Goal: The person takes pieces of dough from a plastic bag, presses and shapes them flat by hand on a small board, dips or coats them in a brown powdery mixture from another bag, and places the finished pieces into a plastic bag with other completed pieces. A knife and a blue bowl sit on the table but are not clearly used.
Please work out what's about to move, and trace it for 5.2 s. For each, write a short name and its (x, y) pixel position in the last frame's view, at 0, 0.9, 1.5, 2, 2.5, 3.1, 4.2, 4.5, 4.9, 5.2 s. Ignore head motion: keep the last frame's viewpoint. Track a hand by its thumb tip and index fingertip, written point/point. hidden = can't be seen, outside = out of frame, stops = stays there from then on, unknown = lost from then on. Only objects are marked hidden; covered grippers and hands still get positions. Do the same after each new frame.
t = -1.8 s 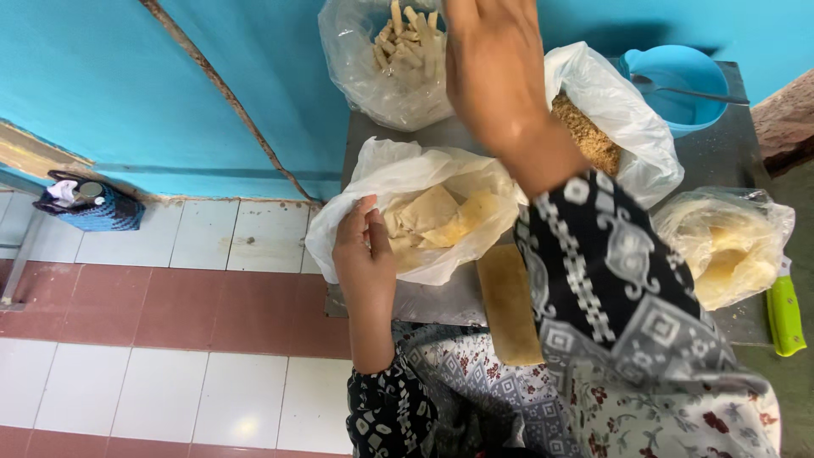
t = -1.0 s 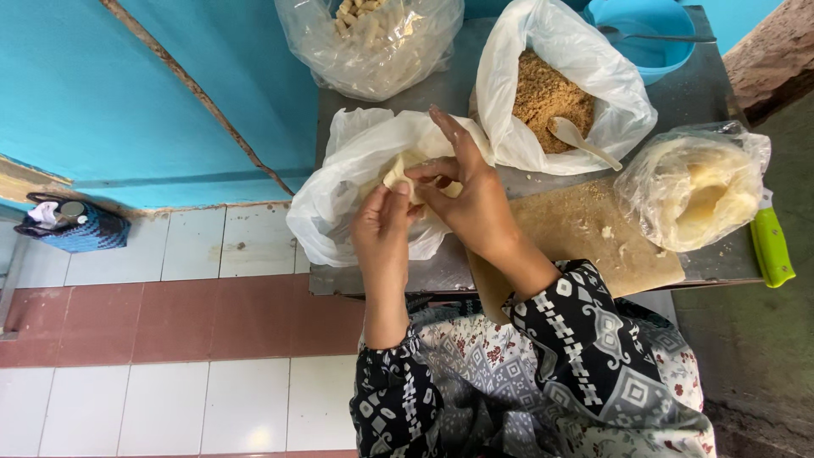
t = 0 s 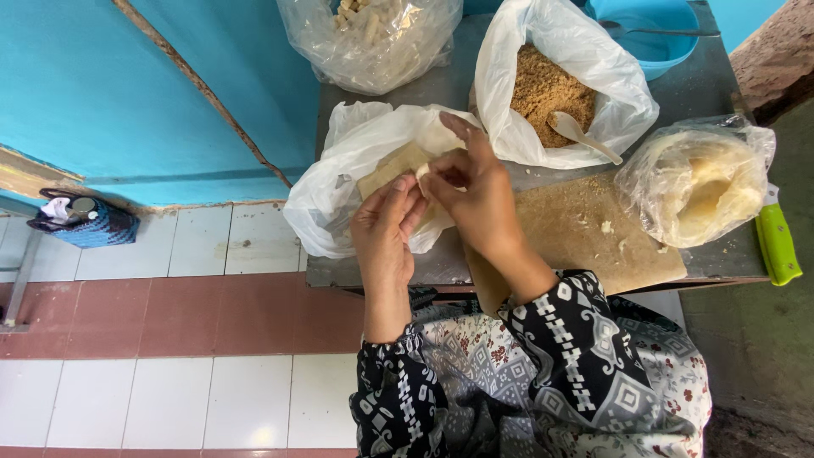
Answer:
thin triangular dough wrapper: (421, 176) (429, 171) (490, 136) (552, 241) (573, 253) (557, 238) (543, 264) stops
small stack of dough wrappers: (413, 188) (423, 192) (344, 191) (376, 224) stops
left hand: (398, 184)/(405, 181) (419, 189)/(415, 173) (323, 197)/(323, 186) (528, 249)/(516, 206) (516, 263)/(543, 238) (522, 234)/(522, 226) (508, 257)/(497, 228) (486, 278)/(481, 258) (473, 285)/(469, 268) (497, 274)/(492, 257)
right hand: (431, 181)/(448, 115) (434, 181)/(458, 120) (474, 146)/(493, 109) (554, 212)/(561, 179) (562, 241)/(567, 209) (573, 230)/(576, 193) (681, 216)/(690, 185) (531, 188)/(530, 152) (505, 200)/(500, 167) (707, 235)/(706, 200)

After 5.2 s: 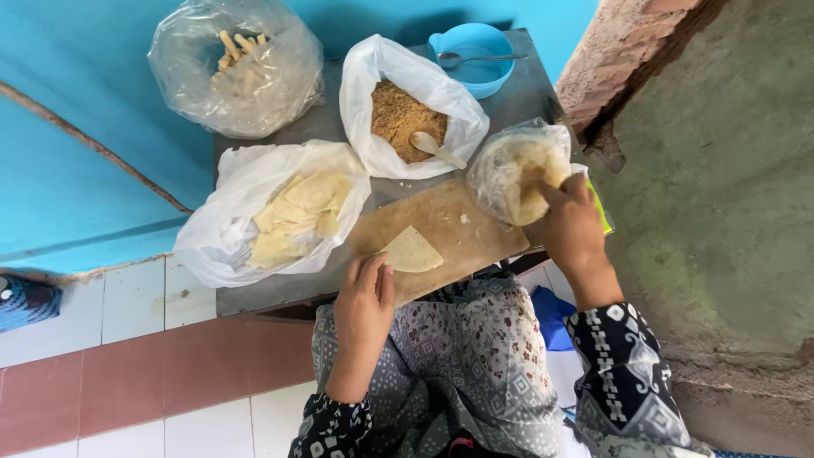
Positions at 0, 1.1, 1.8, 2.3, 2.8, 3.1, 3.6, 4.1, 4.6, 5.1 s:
white plastic spoon: (435, 148) (435, 148) (435, 148) (435, 148) (435, 148) (435, 148) (435, 143) (442, 136) (450, 139) (437, 247)
left hand: (389, 268)/(383, 255) (400, 246)/(391, 242) (395, 247)/(386, 240) (389, 247)/(385, 245) (387, 253)/(377, 246) (387, 258)/(374, 250) (387, 257)/(380, 256) (393, 258)/(387, 250) (389, 259)/(382, 244) (385, 261)/(374, 243)
right hand: (543, 208)/(536, 181) (516, 215)/(499, 202) (442, 252)/(412, 223) (532, 219)/(533, 191) (533, 217)/(509, 199) (438, 262)/(399, 230) (456, 155)/(459, 129) (462, 135)/(456, 112) (477, 137)/(482, 122) (465, 247)/(467, 227)

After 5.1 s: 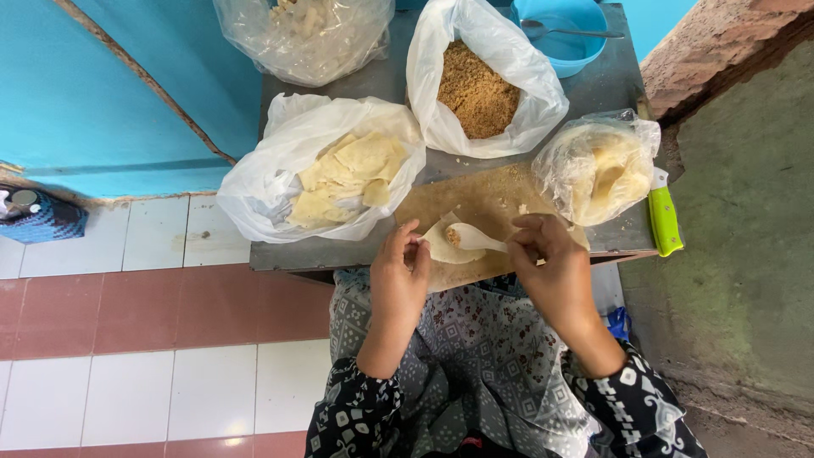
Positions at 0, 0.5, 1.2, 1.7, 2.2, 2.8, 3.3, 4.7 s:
white plastic spoon: (482, 239) (469, 249) (502, 118) stops
left hand: (424, 245)/(415, 223) (430, 246)/(421, 221) (439, 245)/(433, 222) (438, 247)/(437, 232) (440, 250)/(440, 239) (444, 264)/(441, 248) (444, 242)/(437, 235) (432, 254)/(435, 227)
right hand: (514, 244)/(520, 223) (496, 303)/(480, 270) (525, 158)/(529, 119) (472, 244)/(477, 203) (459, 249)/(456, 206) (464, 250)/(480, 218) (458, 245)/(469, 210) (461, 249)/(455, 216)

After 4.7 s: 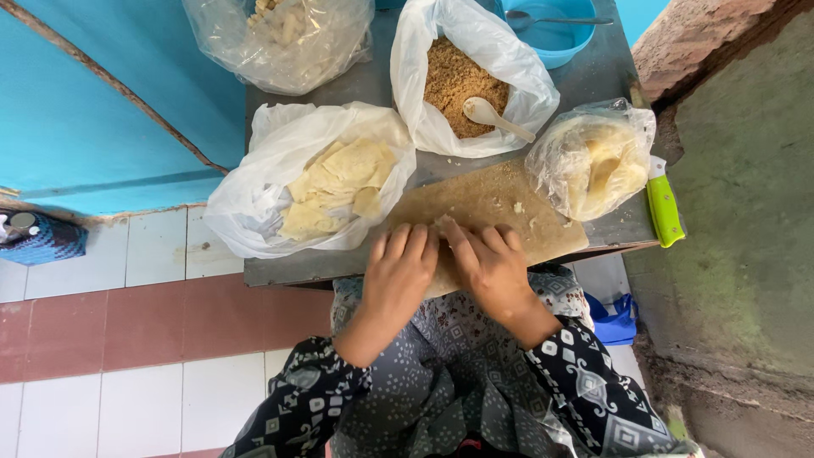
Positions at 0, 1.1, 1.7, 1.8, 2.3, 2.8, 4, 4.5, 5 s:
thin triangular dough wrapper: (441, 229) (439, 216) (423, 216) (411, 163) hidden hidden hidden hidden hidden
thin triangular dough wrapper: hidden hidden hidden hidden hidden (301, 178) (455, 243) (469, 245) (482, 252)
left hand: (428, 256)/(430, 228) (436, 227)/(435, 188) (282, 183)/(299, 182) (303, 183)/(311, 184) (285, 202)/(286, 183) (315, 190)/(313, 178) (440, 223)/(438, 203) (450, 228)/(450, 220) (474, 234)/(477, 219)
right hand: (457, 249)/(449, 216) (454, 241)/(452, 200) (425, 221)/(415, 159) (397, 171)/(394, 99) (308, 110)/(278, 45) (324, 179)/(308, 96) (466, 231)/(461, 173) (553, 208)/(546, 187) (592, 201)/(581, 182)

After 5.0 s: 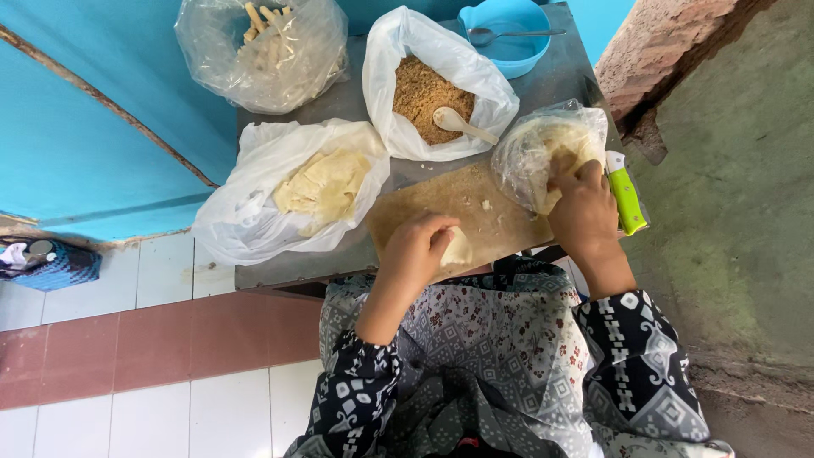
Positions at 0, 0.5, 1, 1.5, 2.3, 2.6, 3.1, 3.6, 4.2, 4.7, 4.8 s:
small torn dough scrap: hidden hidden hidden hidden (396, 211) (441, 249) (461, 246) (432, 244) hidden hidden hidden
left hand: (451, 232)/(454, 218) (425, 245)/(417, 229) (430, 244)/(421, 229) (444, 262)/(437, 239) (392, 228)/(379, 205) (428, 234)/(421, 216) (439, 239)/(429, 208) (401, 234)/(399, 215) (440, 266)/(442, 248) (455, 291)/(442, 246) (455, 292)/(442, 246)
right hand: (567, 198)/(555, 181) (472, 254)/(444, 223) (480, 243)/(450, 210) (320, 225)/(275, 196) (402, 201)/(400, 132) (451, 229)/(453, 172) (478, 234)/(486, 185) (460, 233)/(455, 198) (468, 271)/(448, 246) (476, 250)/(446, 217) (481, 251)/(449, 213)

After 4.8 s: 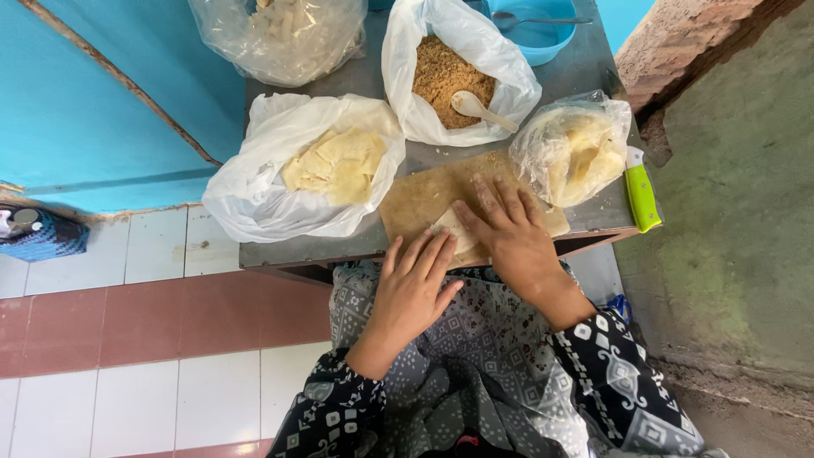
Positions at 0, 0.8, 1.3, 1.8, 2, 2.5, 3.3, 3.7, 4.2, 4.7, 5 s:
white plastic spoon: (480, 109) (480, 109) (480, 109) (482, 111) (482, 112) (483, 109) (495, 192) (488, 228) (472, 221) (476, 117) (475, 118)
left hand: (461, 283)/(452, 236) (459, 300)/(452, 240) (446, 306)/(449, 241) (437, 285)/(447, 240) (439, 288)/(447, 244) (441, 287)/(445, 248) (432, 248)/(424, 226) (438, 229)/(427, 227) (443, 227)/(434, 228) (443, 234)/(441, 209) (446, 235)/(444, 209)
right hand: (489, 244)/(459, 203) (500, 232)/(474, 205) (490, 240)/(463, 206) (509, 123)/(506, 103) (503, 133)/(506, 106) (509, 97)/(505, 71) (534, 193)/(550, 168) (511, 237)/(513, 212) (506, 276)/(487, 244) (502, 180)/(506, 135) (482, 233)/(488, 185)

